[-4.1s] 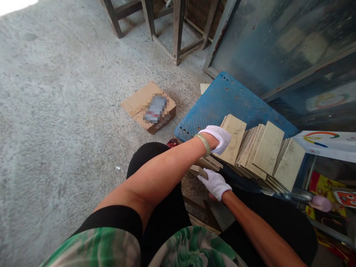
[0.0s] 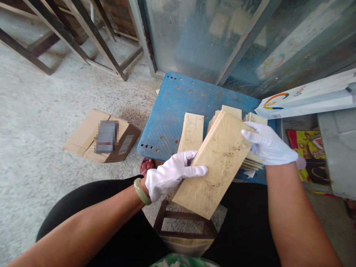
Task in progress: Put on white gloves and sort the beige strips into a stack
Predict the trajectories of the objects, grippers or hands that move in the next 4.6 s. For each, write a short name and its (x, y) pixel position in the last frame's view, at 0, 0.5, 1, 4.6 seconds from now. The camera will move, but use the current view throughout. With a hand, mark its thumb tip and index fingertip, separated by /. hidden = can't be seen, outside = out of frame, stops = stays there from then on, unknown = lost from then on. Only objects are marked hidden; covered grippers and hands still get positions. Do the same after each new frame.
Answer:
bunch of beige strips: (214, 163) (238, 189) (180, 200) hidden
bunch of beige strips: (192, 133) (192, 133) (192, 133) (206, 113)
left hand: (210, 171)/(211, 164) (204, 202)/(211, 189) unknown
right hand: (241, 132)/(233, 126) (260, 182)/(259, 172) (185, 205)/(188, 194) (218, 119)/(217, 135)

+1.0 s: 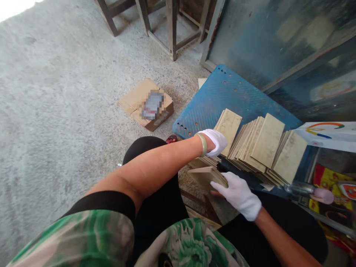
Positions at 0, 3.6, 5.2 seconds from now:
bunch of beige strips: (228, 131) (258, 113) (246, 198)
right hand: (214, 183)/(216, 177) (275, 122)/(265, 136) unknown

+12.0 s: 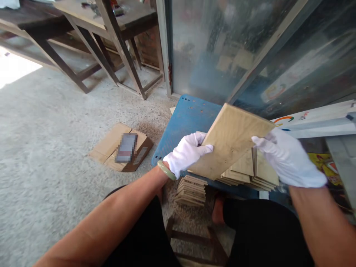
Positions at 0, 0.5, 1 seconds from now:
bunch of beige strips: (229, 142) (267, 196) (209, 228)
left hand: (213, 147)/(214, 143) (237, 196)/(237, 184) (188, 202)/(196, 197)

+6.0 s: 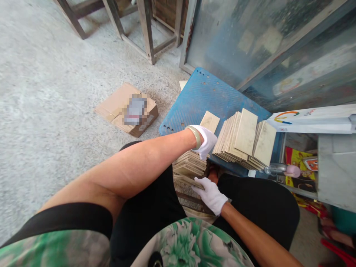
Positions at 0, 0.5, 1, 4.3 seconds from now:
bunch of beige strips: (188, 182) (182, 176) (187, 173) hidden
bunch of beige strips: (209, 126) (209, 126) (209, 126) (235, 186)
left hand: (199, 159)/(206, 151) (203, 154)/(205, 145) (202, 143)/(201, 138) (221, 173)/(222, 164)
right hand: (194, 187)/(193, 180) (187, 182)/(187, 176) (191, 176)/(191, 178) unknown

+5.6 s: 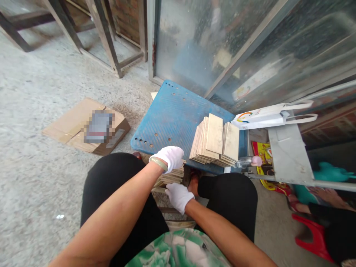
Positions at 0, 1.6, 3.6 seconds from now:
left hand: (182, 162)/(179, 160) (192, 164)/(191, 159) unknown
right hand: (166, 192)/(167, 192) (205, 182)/(201, 180) unknown

